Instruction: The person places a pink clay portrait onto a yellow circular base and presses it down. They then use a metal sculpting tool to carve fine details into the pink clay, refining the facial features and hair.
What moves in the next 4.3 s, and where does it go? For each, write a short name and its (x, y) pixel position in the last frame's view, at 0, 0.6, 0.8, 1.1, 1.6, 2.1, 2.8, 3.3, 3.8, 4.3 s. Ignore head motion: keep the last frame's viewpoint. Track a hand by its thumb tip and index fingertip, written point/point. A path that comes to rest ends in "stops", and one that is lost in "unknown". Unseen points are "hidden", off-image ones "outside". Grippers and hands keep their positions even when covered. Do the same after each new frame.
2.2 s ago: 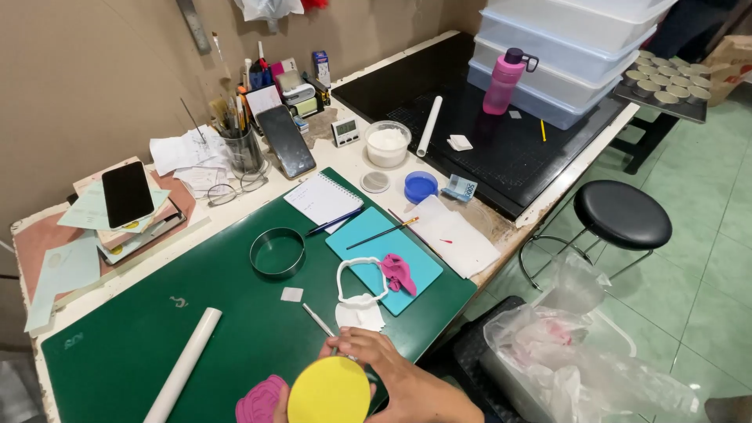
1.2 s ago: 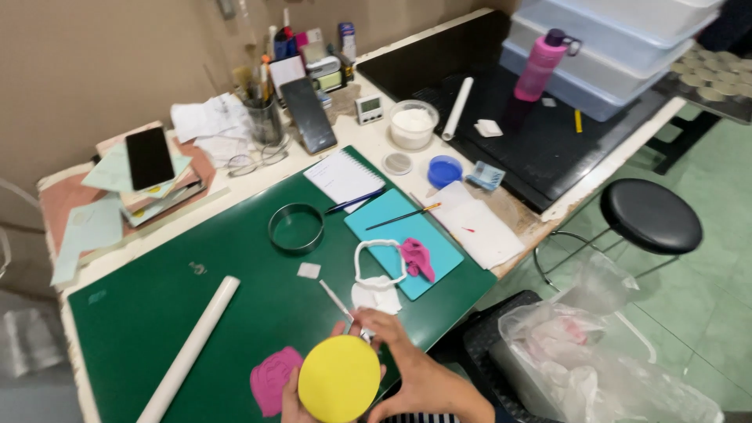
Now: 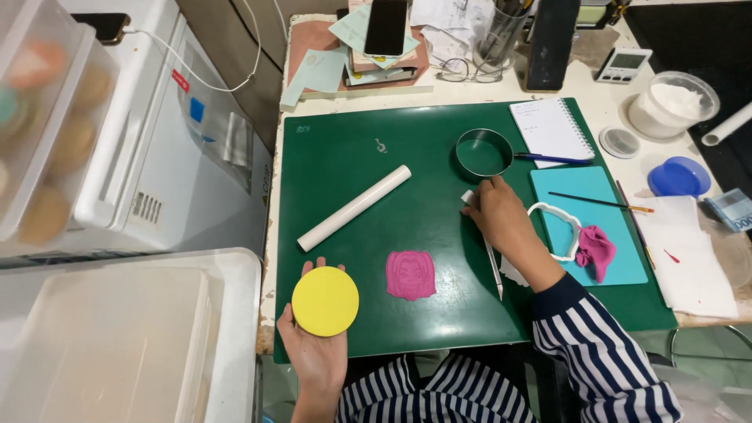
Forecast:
yellow circular base: (325, 301) (335, 294) stops
small square plastic scraper: (468, 197) (426, 226) (415, 233) (405, 240) (407, 243) (406, 243) (417, 234) (397, 240) (398, 241) (404, 242)
left hand: (287, 302)/(307, 265) (315, 296)/(299, 265) (329, 295)/(314, 264) (371, 289)/(374, 269) (366, 288)/(372, 270) (370, 286)/(377, 270) (396, 230)/(382, 238) (374, 230)/(383, 227) (377, 251)/(382, 243) (392, 259)/(392, 246)
right hand: (468, 210)/(477, 205) (432, 226)/(429, 224) (419, 231)/(412, 229) (409, 238)/(403, 237) (407, 245)/(402, 242) (407, 244)/(402, 241) (420, 237)/(416, 221) (396, 236)/(390, 228) (397, 236)/(391, 229) (404, 238)/(397, 232)

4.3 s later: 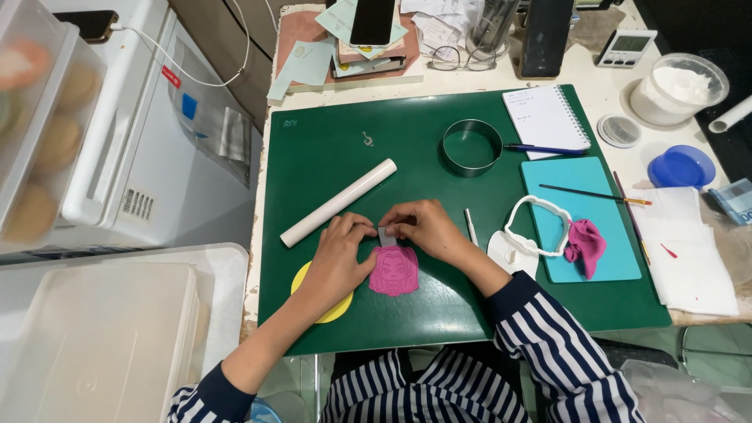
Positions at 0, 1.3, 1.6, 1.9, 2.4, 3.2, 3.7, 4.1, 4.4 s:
yellow circular base: (322, 291) (322, 291) (320, 291) (381, 279) (389, 280) stops
pink clay portrait: (394, 270) (316, 315) (250, 313) (291, 302) (321, 303) (393, 292) (394, 288) stops
small square plastic scraper: (387, 236) (436, 223) stops
left hand: (374, 253)/(374, 240) (288, 310)/(311, 293) (188, 306)/(245, 292) (237, 290)/(288, 283) (288, 278)/(325, 284) (388, 294)/(389, 276) (388, 282)/(392, 270) stops
right hand: (387, 231)/(380, 225) (370, 266)/(368, 218) (315, 332)/(299, 260) (370, 327)/(381, 240) (397, 320)/(398, 243) (406, 294)/(407, 277) (408, 283)/(412, 277) (406, 281)/(412, 276) (411, 282)/(413, 270)

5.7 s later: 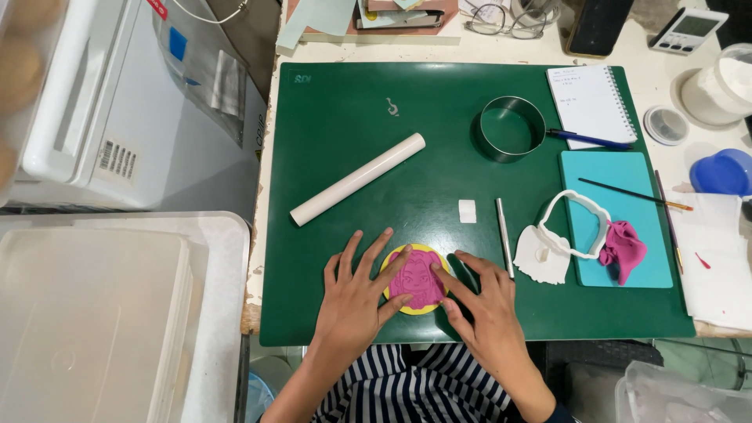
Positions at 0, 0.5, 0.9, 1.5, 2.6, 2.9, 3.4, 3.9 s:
pink clay portrait: (415, 278) (415, 278) (415, 278) (415, 278) (415, 278) (416, 278) (426, 267) (425, 269)
metal sculpting knife: (505, 240) (505, 240) (505, 240) (505, 240) (505, 240) (505, 240) (501, 239) (490, 305)
left hand: (412, 296)/(410, 247) (415, 297)/(391, 237) (416, 311)/(388, 246) (396, 349)/(384, 298) (402, 348)/(393, 298) (420, 331)/(385, 255) (440, 306)/(417, 229) (438, 308)/(421, 234)
right hand: (445, 301)/(437, 269) (481, 277)/(474, 250) (448, 288)/(434, 249) (470, 316)/(453, 281) (447, 331)/(436, 296) (472, 308)/(474, 270) (511, 257)/(518, 261) (464, 309)/(464, 298)

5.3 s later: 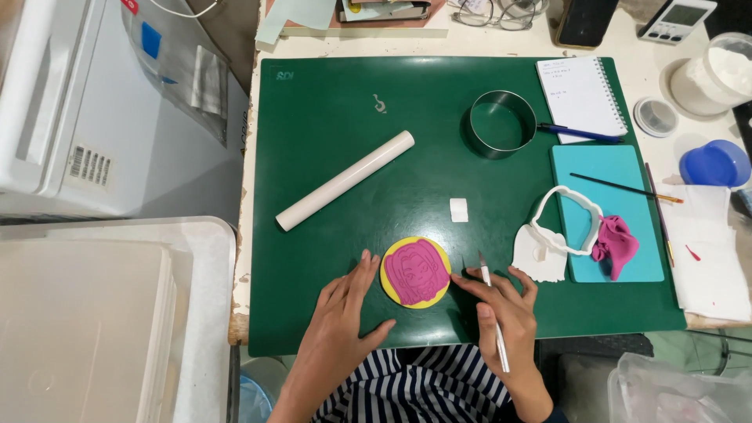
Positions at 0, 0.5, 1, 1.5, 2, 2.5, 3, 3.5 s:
metal sculpting knife: (493, 313) (495, 328) (496, 325) (493, 328) (445, 361) (437, 352) stops
left hand: (394, 323)/(370, 253) (402, 308)/(390, 223) (394, 304)/(388, 223) (397, 302)/(388, 223) (371, 287)/(381, 223) (354, 272)/(369, 226) (351, 267)/(361, 224) (352, 267)/(363, 224)
right hand: (484, 304)/(459, 284) (488, 324)/(469, 289) (491, 319)/(468, 289) (487, 322)/(463, 292) (419, 333)/(419, 332) (419, 326)/(411, 327) stops

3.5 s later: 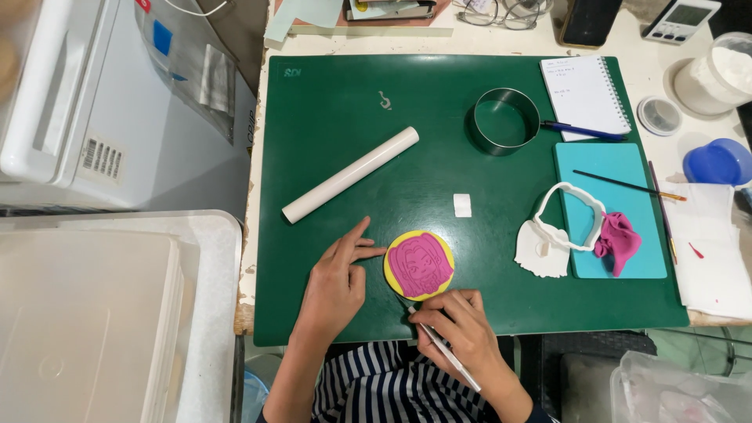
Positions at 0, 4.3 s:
right hand: (420, 321)/(414, 320) (452, 310)/(443, 285)

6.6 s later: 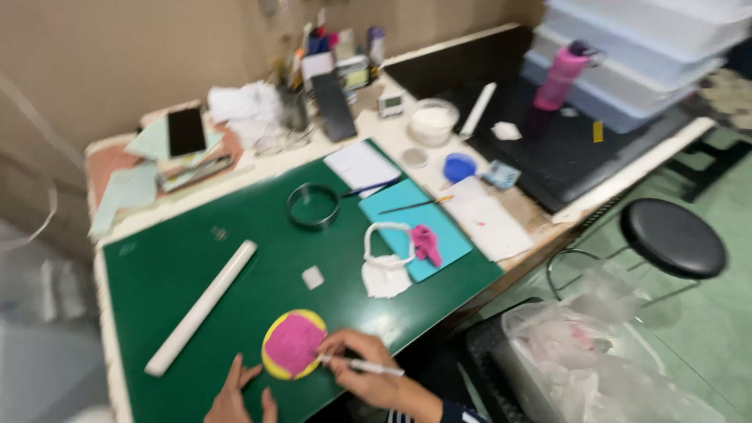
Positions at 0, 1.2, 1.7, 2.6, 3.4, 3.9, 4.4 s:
yellow circular base: (295, 344) (280, 334) (269, 348) (269, 356) stops
pink clay portrait: (294, 344) (285, 333) (276, 348) (276, 355) stops
metal sculpting knife: (362, 365) (362, 381) (341, 408) (340, 417) outside (348, 400) (344, 389)
left hand: (270, 382)/(238, 344) (294, 372)/(297, 290) (292, 389)/(292, 310) (293, 397)/(294, 316) stops
right hand: (330, 360)/(320, 353) (333, 367)/(337, 364) (312, 391)/(320, 393) (317, 402)/(316, 402) (309, 411)/(313, 408) (318, 394)/(318, 392) (311, 391)/(314, 392)

